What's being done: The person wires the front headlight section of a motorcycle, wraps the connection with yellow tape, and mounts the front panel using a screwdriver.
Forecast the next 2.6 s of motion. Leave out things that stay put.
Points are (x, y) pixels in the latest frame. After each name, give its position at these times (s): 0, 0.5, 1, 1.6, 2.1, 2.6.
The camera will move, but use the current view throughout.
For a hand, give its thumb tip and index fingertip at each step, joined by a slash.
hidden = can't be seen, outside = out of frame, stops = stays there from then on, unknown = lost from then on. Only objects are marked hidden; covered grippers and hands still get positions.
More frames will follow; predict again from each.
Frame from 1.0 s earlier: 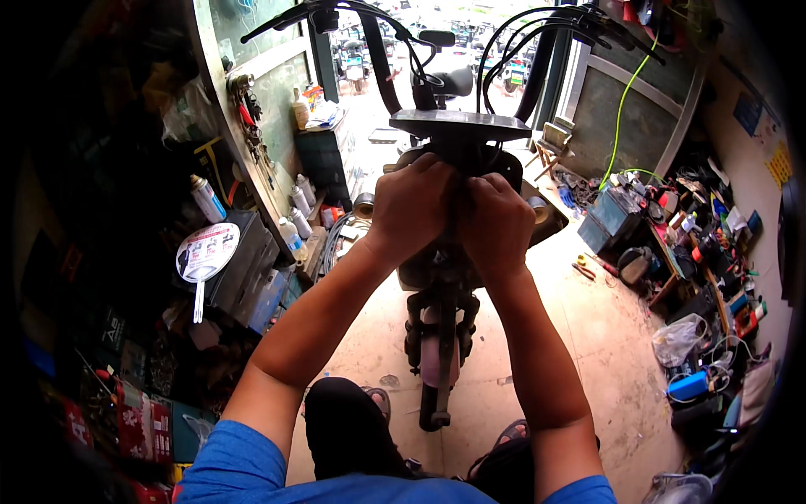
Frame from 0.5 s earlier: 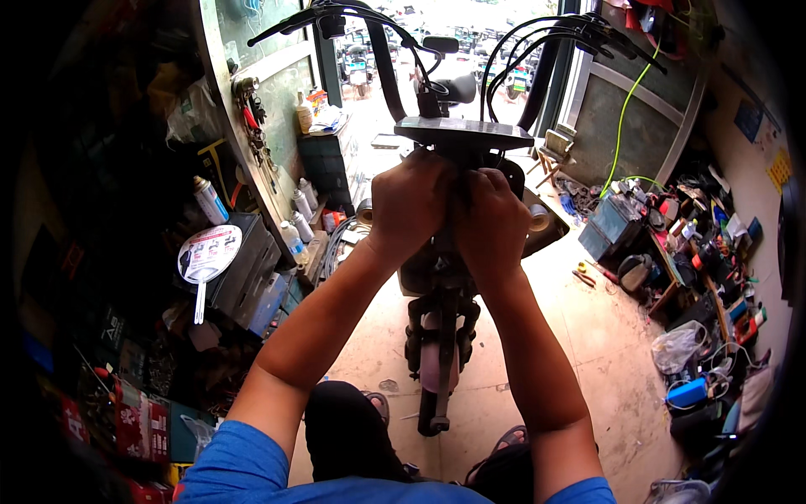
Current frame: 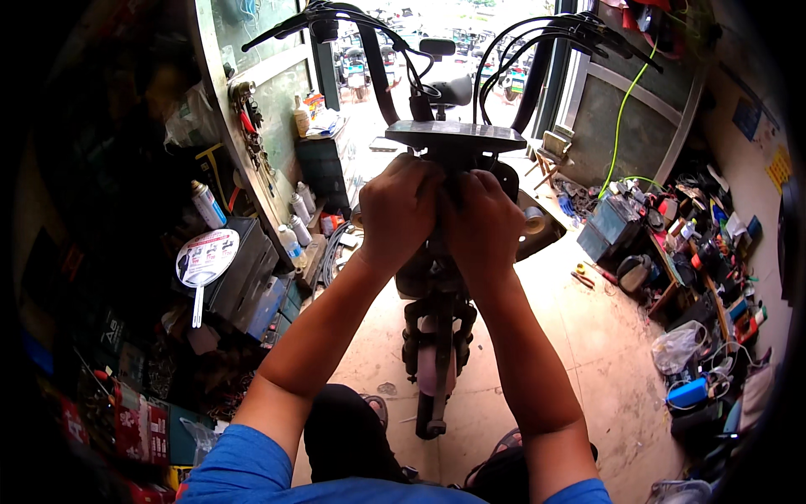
black headlight wire: (446, 184) (439, 187) (429, 164) (420, 150) (425, 147) (420, 136)
left hand: (432, 176)/(436, 171) (419, 156)/(416, 152) (410, 145)/(410, 138) (410, 136)/(412, 133) (418, 135)/(417, 131) (406, 120)/(409, 113)
right hand: (451, 187)/(459, 183) (455, 194)/(462, 197) (450, 168)/(444, 153) (441, 167)/(439, 147) (443, 161)/(444, 148) (445, 164)/(445, 152)

